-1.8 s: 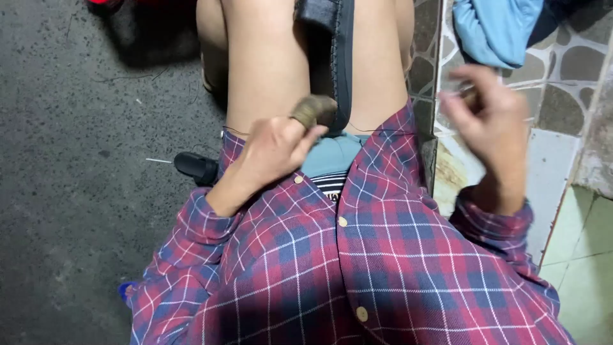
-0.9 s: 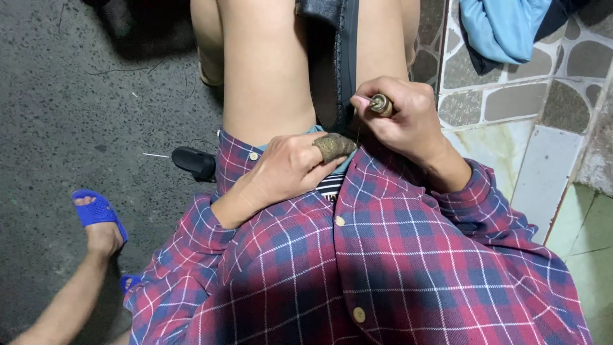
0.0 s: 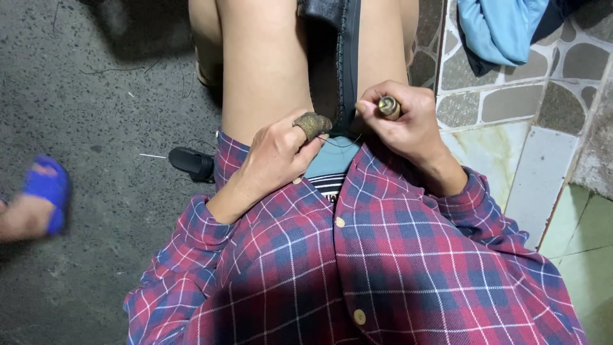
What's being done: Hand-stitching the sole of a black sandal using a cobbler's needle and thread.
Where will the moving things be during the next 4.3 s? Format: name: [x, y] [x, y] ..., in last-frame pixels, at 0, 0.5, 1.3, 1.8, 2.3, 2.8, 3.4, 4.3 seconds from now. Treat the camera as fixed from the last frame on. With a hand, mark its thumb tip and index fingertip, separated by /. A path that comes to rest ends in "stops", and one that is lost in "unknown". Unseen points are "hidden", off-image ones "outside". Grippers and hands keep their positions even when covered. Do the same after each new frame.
black sandal: [338, 53] [338, 53] [337, 49] [338, 47] [337, 51] [319, 42] [308, 27] [305, 15]
wooden-handled cobbler's awl: [388, 105] [386, 113] [370, 100] [382, 91] [396, 104] [437, 6] [348, 111] [329, 101]
black thread: [340, 145] [329, 154] [330, 150] [333, 149] [350, 110] [281, 45] [255, 21] [245, 22]
left hand: [326, 136]/[319, 132] [321, 114]/[325, 109] [338, 123]/[327, 93] [340, 123]/[329, 92] [352, 130]/[326, 85] [327, 122]/[305, 70] [312, 111]/[287, 53] [314, 115]/[293, 74]
right hand: [356, 103]/[362, 108] [354, 118]/[362, 116] [348, 92]/[351, 93] [351, 86]/[357, 87] [356, 117]/[361, 115] [413, 22]/outside [340, 122]/[324, 87] [334, 111]/[312, 84]

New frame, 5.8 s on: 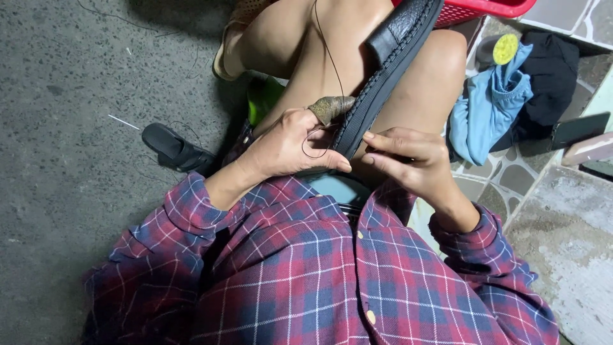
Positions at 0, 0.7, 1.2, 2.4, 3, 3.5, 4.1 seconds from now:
black sandal: [388, 69] [387, 65] [387, 66] [390, 94] stops
wooden-handled cobbler's awl: [381, 150] [375, 150] [380, 148] [372, 158] [374, 158] [375, 158] [385, 165]
black thread: [333, 67] [330, 65] [330, 69] [330, 100] stops
left hand: [354, 168]/[343, 130] [360, 164]/[350, 131] [361, 165]/[351, 134] [322, 159]/[319, 163] [331, 140]/[332, 146] [324, 169]/[336, 167] [338, 176]/[351, 181]
right hand: [364, 158]/[363, 138] [359, 150]/[360, 133] [354, 150]/[362, 131] [371, 168]/[365, 153] [378, 163]/[368, 150] [374, 161]/[367, 152] [380, 169]/[375, 155]

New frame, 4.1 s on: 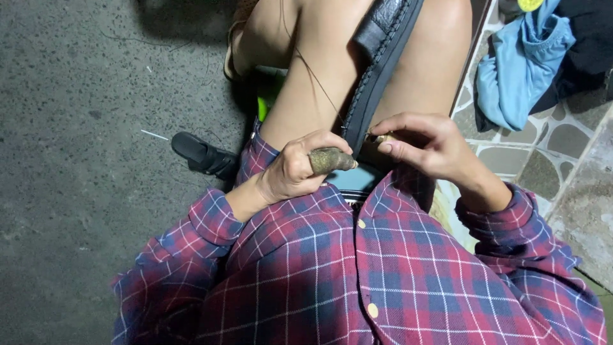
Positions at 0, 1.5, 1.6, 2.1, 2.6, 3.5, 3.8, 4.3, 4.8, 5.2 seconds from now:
wooden-handled cobbler's awl: [385, 139] [369, 139] stops
black thread: [319, 84] [315, 92] [315, 91] [314, 94] [302, 111] [322, 127] [317, 134] [325, 163] [319, 127] [321, 125]
left hand: [338, 157]/[350, 161] [322, 144]/[317, 146] [334, 143]/[330, 148] [317, 146]/[314, 135] [242, 81]/[242, 70] [312, 135]/[317, 129] [304, 140]/[308, 139] [320, 166]/[327, 161] [296, 126]/[305, 126] [318, 130]/[307, 129]
right hand: [379, 145]/[373, 131] [368, 141]/[364, 131] [366, 142]/[363, 133] [368, 141]/[363, 134] [367, 145]/[365, 125] [367, 140]/[361, 130] stops

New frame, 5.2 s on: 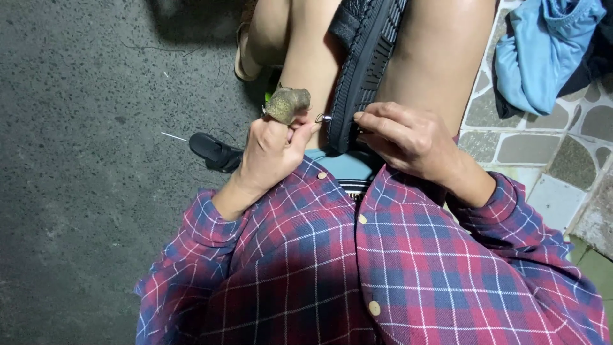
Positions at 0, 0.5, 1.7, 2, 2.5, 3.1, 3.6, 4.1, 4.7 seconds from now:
wooden-handled cobbler's awl: [364, 129] [362, 130] [361, 128] [361, 128] [360, 128] [360, 131] [366, 136] [394, 135] [424, 134]
black thread: [319, 118] [320, 120] [319, 120] [318, 120] [318, 119] [288, 110] [304, 105] [359, 128] [365, 126]
left hand: [316, 122]/[305, 122] [313, 133]/[310, 125] [319, 132]/[307, 116] [316, 128]/[302, 109] [320, 127]/[305, 109] [305, 150]/[305, 139] [323, 146]/[317, 161] [310, 133]/[355, 128] [354, 153]/[335, 134]
right hand: [364, 130]/[355, 121] [361, 129]/[353, 121] [359, 128]/[353, 119] [359, 127]/[353, 118] [359, 127]/[351, 120] [362, 133]/[352, 121] [375, 143]/[357, 130] [411, 148]/[372, 124] [414, 149]/[408, 120]

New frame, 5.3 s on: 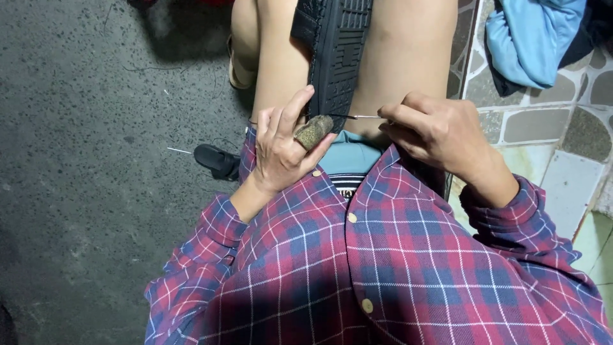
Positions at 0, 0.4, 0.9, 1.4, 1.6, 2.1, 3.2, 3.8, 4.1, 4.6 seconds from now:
black sandal: [334, 48] [333, 48] [334, 42] [338, 47] [340, 41] [337, 21] [342, 35] [347, 20] [344, 21] [345, 8]
wooden-handled cobbler's awl: [390, 121] [372, 128] [368, 110] [374, 128] [384, 131] [394, 126] [370, 110] [370, 126] [377, 135] [354, 125]
black thread: [343, 117] [337, 125] [261, 124] [344, 132] [355, 115] [359, 112] [348, 106] [338, 120] [344, 130] [378, 130]
left hand: [336, 132]/[321, 127] [336, 133]/[323, 127] [333, 125]/[326, 112] [349, 124]/[306, 56] [344, 125]/[322, 59] [343, 120]/[327, 76] [345, 103]/[344, 73] [349, 108]/[349, 94] [343, 112]/[345, 105] [347, 118]/[361, 72]
right hand: [388, 127]/[384, 117] [375, 128]/[367, 125] [358, 126]/[349, 105] [351, 132]/[349, 118] [364, 136]/[364, 126] [375, 136]/[377, 126] [358, 129]/[348, 92] [344, 133]/[339, 117] [352, 142]/[349, 132] [327, 138]/[322, 132]

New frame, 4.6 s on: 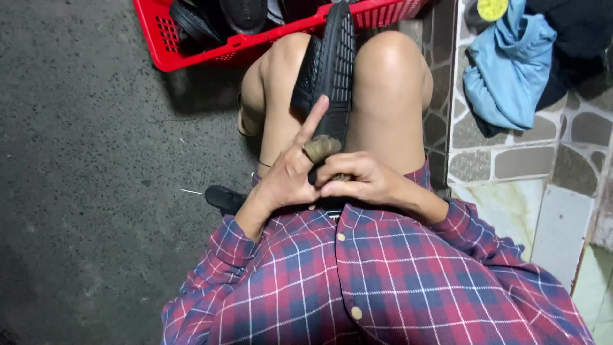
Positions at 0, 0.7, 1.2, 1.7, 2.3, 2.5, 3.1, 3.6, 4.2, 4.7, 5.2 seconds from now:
black sandal: [328, 94] [325, 99] [329, 110] [363, 106] [371, 106] [376, 100] [375, 106] [382, 112] [367, 117] [368, 118] [384, 103]
wooden-handled cobbler's awl: [342, 178] [407, 168] [459, 160] [421, 162] [438, 166] [449, 161] [457, 171] [467, 161] [434, 148] [435, 146] [476, 136]
black thread: [368, 176] [401, 172] [383, 162] [389, 167] [405, 162] [414, 157] [414, 165] [425, 167] [417, 141] [418, 140] [454, 127]
left hand: [336, 171]/[345, 137] [303, 160]/[303, 153] [344, 178]/[335, 130] [384, 179]/[386, 127] [403, 177]/[409, 119] [414, 175]/[420, 115] [400, 169]/[404, 122] [370, 156]/[367, 129] [381, 203]/[365, 126] [382, 203]/[366, 127] [408, 192]/[398, 119]
right hand: [319, 190]/[315, 184] [486, 186]/[488, 183] [422, 149]/[424, 144] [391, 163]/[392, 150] [406, 169]/[407, 165] [416, 161]/[416, 160] [423, 176]/[423, 176] [452, 168]/[443, 174] [452, 122]/[438, 142] [450, 120]/[436, 141] [507, 109]/[486, 128]

